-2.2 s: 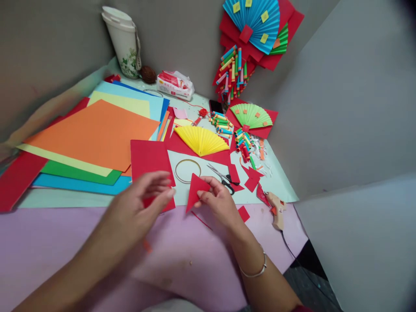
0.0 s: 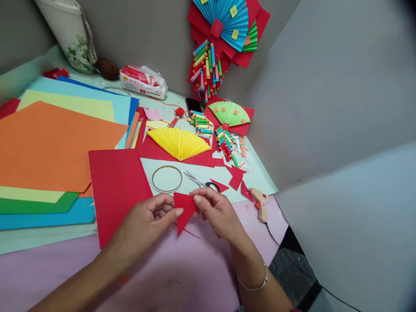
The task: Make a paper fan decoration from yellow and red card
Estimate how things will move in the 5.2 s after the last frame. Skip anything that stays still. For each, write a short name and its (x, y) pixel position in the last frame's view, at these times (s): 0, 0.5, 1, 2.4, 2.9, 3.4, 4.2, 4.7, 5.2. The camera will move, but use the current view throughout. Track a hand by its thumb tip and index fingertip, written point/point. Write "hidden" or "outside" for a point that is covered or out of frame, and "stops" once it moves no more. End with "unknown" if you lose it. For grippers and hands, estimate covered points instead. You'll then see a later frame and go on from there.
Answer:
red card triangle: (184, 210) (195, 230) (195, 232) (198, 230) (201, 234) (201, 235) (182, 213) (182, 210) (183, 199)
small red card scrap: (234, 174) (234, 174) (231, 178) (203, 185) (200, 188) (201, 184) (220, 176) stops
left hand: (183, 208)/(171, 217) (194, 229)/(182, 237) (193, 230)/(185, 239) (192, 230)/(186, 238) (197, 231)/(189, 240) (198, 235)/(192, 243) (183, 212)/(171, 216) (185, 213)/(174, 215) (187, 209)/(180, 210)
right hand: (195, 197)/(191, 196) (235, 186)/(231, 183) (233, 171)/(231, 170) (209, 180)/(209, 173) (207, 180)/(210, 179) (211, 179)/(212, 178) (223, 176)/(226, 169) (190, 200)/(192, 206) (188, 203)/(189, 206)

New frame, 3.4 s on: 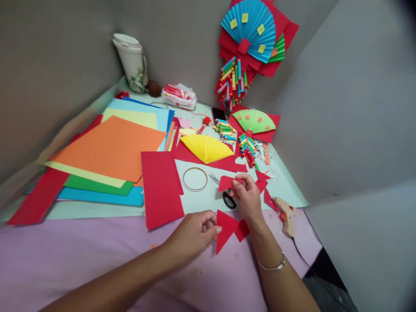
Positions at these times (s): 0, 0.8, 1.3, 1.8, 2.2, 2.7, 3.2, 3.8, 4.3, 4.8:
red card triangle: (225, 229) (209, 205) (209, 203) (211, 194) (207, 196) (202, 191) (198, 185) (191, 179) (185, 176) (188, 178)
black-handled scissors: (226, 194) (226, 194) (226, 194) (226, 194) (226, 194) (227, 189) (229, 189) (224, 197) (218, 204) (212, 209)
small red card scrap: (226, 184) (243, 178) stops
left hand: (222, 228)/(216, 234) (211, 205)/(200, 206) (211, 206)/(203, 207) (214, 202)/(207, 203) (209, 197)/(200, 209) (205, 195)/(193, 206) (199, 190)/(189, 201) (193, 184)/(184, 196) (185, 178)/(177, 191) (189, 182)/(182, 194)
right hand: (234, 180)/(236, 179) (247, 178)/(249, 171) (216, 195)/(218, 202) (215, 198)/(215, 200) (217, 195)/(217, 199) (230, 194)/(228, 192) (238, 199)/(232, 188) (226, 215)/(219, 192) (219, 220)/(212, 202) (208, 221)/(205, 203)

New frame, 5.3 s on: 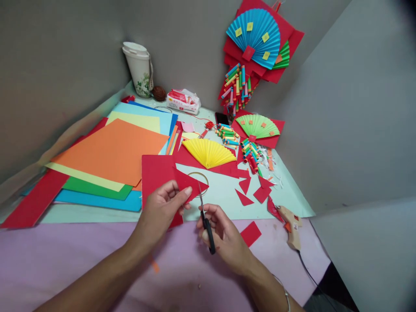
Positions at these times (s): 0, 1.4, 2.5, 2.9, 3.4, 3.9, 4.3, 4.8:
red card triangle: (189, 185) (191, 187) (195, 190) (195, 190) (198, 193) (206, 204) stops
black-handled scissors: (205, 222) (201, 225) (203, 224) (203, 224) (205, 223) (211, 234) (213, 236) (213, 237)
left hand: (193, 187)/(187, 198) (192, 186)/(188, 199) (196, 190)/(188, 202) (198, 195)/(190, 205) (200, 196)/(192, 206) (209, 206)/(198, 217) stops
right hand: (200, 237)/(200, 211) (196, 237)/(197, 214) (196, 233)/(198, 216) (197, 234)/(199, 215) (198, 234)/(200, 216) (204, 245)/(206, 228) (203, 247)/(208, 232) (204, 249)/(208, 229)

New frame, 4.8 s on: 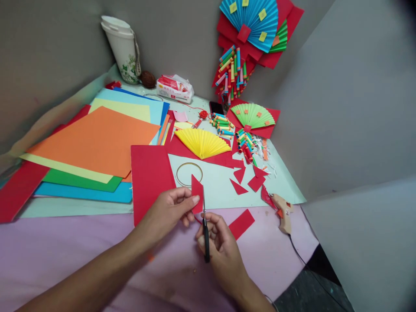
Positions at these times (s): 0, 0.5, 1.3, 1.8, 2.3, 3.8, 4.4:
red card triangle: (197, 193) (199, 195) (196, 192) (197, 195) (201, 198) (185, 186) (192, 193)
black-handled scissors: (205, 225) (206, 223) (217, 220) (224, 220) (223, 218) (224, 207) (220, 210)
left hand: (203, 197)/(194, 208) (204, 198)/(194, 210) (201, 196)/(195, 204) (196, 199)/(189, 209) (200, 201)/(195, 213) (186, 188)/(183, 189) (192, 196)/(192, 200)
right hand: (197, 237)/(201, 219) (200, 235)/(203, 217) (209, 229)/(211, 215) (223, 235)/(217, 215) (222, 235)/(215, 215) (223, 224)/(217, 203) (223, 226)/(212, 205)

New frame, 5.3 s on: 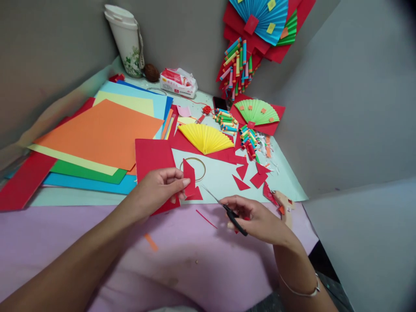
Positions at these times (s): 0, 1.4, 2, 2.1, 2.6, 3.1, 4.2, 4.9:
red card triangle: (189, 177) (196, 184) (197, 185) stops
left hand: (194, 181)/(184, 186) (201, 185)/(200, 190) stops
right hand: (226, 226)/(219, 206) (216, 221)/(213, 198) (215, 222)/(211, 201) (214, 221)/(211, 200) (215, 219)/(211, 200) (218, 220)/(211, 200) (216, 223)/(214, 201) (218, 219)/(213, 201)

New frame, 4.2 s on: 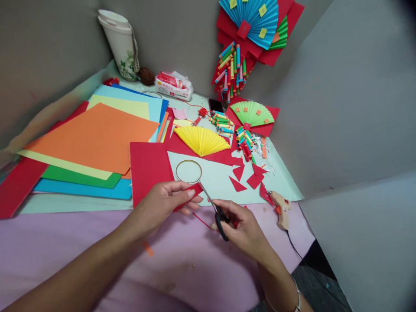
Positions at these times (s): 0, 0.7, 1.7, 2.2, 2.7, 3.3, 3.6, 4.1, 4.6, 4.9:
large red card sheet: (150, 168) (150, 168) (150, 168) (150, 168) (154, 184) (149, 193) (150, 194) stops
red card triangle: (194, 190) (195, 190) (197, 199) (187, 204) (187, 203) (182, 215) (185, 214) stops
black-handled scissors: (216, 211) (217, 210) (226, 189) stops
left hand: (198, 190)/(199, 194) (198, 190)/(199, 194) (205, 200)/(200, 204) (149, 213)/(137, 204) (148, 204)/(138, 197) (154, 209)/(160, 192) (160, 207)/(164, 195) (156, 205)/(161, 195) stops
right hand: (213, 226)/(210, 203) (215, 222)/(210, 204) (204, 196)/(203, 200) (190, 193)/(186, 190) (187, 190)/(187, 191) (181, 201)/(183, 202) (182, 201)/(184, 202) (180, 203)/(182, 207) stops

